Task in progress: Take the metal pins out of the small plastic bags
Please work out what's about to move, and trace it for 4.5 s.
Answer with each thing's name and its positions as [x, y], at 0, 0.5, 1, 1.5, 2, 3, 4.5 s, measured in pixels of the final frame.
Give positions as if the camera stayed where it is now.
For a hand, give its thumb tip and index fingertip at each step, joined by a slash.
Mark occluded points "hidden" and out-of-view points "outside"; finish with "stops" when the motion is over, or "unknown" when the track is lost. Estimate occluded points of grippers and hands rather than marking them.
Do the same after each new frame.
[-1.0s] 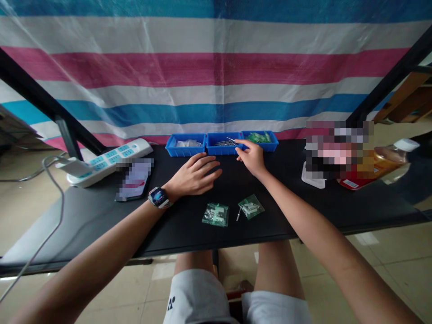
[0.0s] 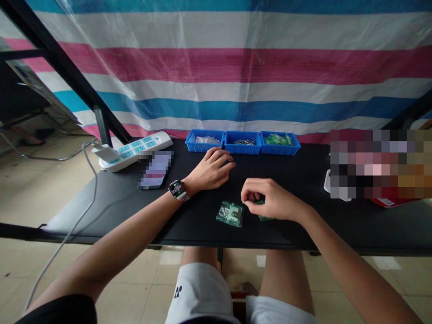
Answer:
metal pin: [244, 191] [236, 168] [234, 166] [234, 165] [233, 165] [251, 147] hidden
left hand: [227, 171]/[236, 167] [230, 171]/[233, 168] [228, 168]/[229, 170] [227, 169]/[228, 170] stops
right hand: [249, 202]/[246, 205] [240, 166]/[243, 168] [240, 168]/[243, 165] [242, 165]/[243, 168] [241, 167]/[241, 167] [256, 150]/[258, 152] [253, 189]/[257, 183]

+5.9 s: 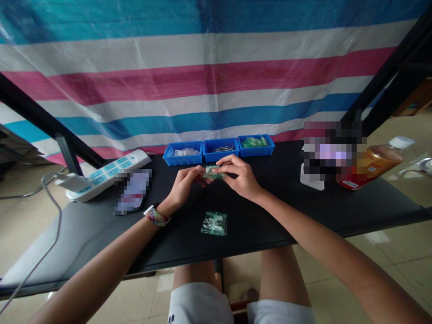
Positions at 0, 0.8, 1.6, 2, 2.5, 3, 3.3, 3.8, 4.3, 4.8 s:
left hand: [204, 168]/[211, 178] [211, 174]/[207, 184] [213, 180]/[209, 189] [220, 218]/[223, 207] [221, 204]/[217, 200] [216, 180]/[211, 178] [211, 171]/[208, 174] [206, 166]/[205, 186] [211, 171]/[210, 174] [219, 199]/[224, 188]
right hand: [220, 173]/[213, 175] [240, 149]/[241, 147] [255, 149]/[257, 141] [254, 151]/[256, 147] [250, 153]/[249, 144] [216, 181]/[216, 178] [216, 176]/[221, 174] [219, 172]/[219, 170] [220, 170]/[219, 162] [261, 141]/[260, 136]

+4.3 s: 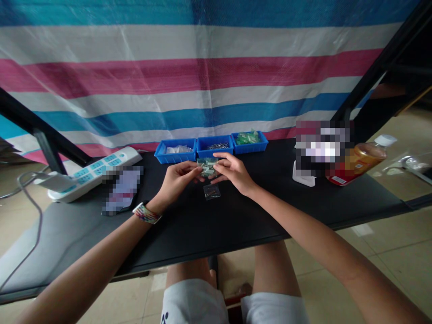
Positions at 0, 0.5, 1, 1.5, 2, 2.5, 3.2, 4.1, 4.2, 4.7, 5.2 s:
left hand: [204, 169]/[203, 171] [213, 197]/[217, 186] [208, 181]/[209, 182] [204, 169]/[203, 171] [206, 170]/[199, 185] [206, 170]/[206, 174] [208, 175]/[203, 176] [180, 161]/[178, 149] [179, 162]/[178, 153] [190, 180]/[191, 180] [230, 188]/[229, 191]
right hand: [213, 167]/[212, 159] [254, 139]/[253, 133] [245, 147]/[245, 142] [205, 178]/[213, 176] [211, 171]/[214, 172] [214, 171]/[211, 166] [209, 174]/[213, 171] [212, 179]/[210, 174] [213, 179]/[211, 174] [212, 181]/[211, 175] [236, 174]/[224, 177]

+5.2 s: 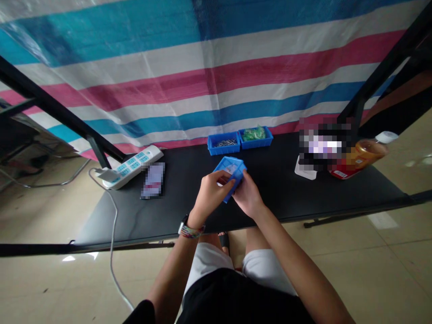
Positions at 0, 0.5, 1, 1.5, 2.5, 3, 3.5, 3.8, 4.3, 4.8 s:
left hand: [234, 180]/[234, 182] [237, 182]/[237, 164] [233, 186]/[225, 165] [249, 195]/[244, 172] [208, 178]/[204, 174] unknown
right hand: [240, 168]/[230, 170] [250, 161]/[238, 161] unknown

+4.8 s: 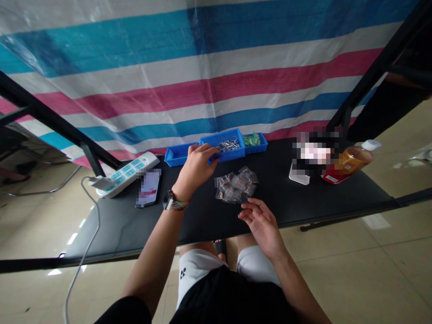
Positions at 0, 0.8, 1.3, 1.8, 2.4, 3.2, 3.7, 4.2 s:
left hand: [216, 158]/[221, 155] [258, 199]/[257, 175] [249, 187]/[243, 183] [232, 171]/[227, 180] [247, 186]/[242, 184] [253, 186]/[254, 179] [239, 164]/[240, 179] [201, 152]/[201, 156]
right hand: [255, 211]/[251, 201] [300, 184]/[286, 179] [300, 174]/[289, 172] [262, 157]/[258, 162] [255, 152]/[252, 152] [304, 157]/[299, 142] [269, 181]/[287, 158] [268, 149]/[272, 141]

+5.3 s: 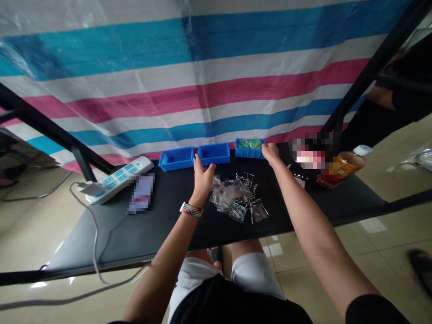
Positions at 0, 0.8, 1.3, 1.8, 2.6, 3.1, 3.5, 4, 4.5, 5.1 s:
left hand: [215, 164]/[202, 148] [224, 161]/[230, 158] [264, 222]/[263, 191] [256, 204]/[255, 189] [268, 211]/[266, 182] [267, 213]/[265, 185] [264, 214]/[263, 186] [261, 215]/[262, 187] [260, 215]/[262, 187] [261, 218]/[261, 182]
right hand: [262, 145]/[260, 149] [270, 180]/[274, 171] [277, 192]/[296, 178] unknown

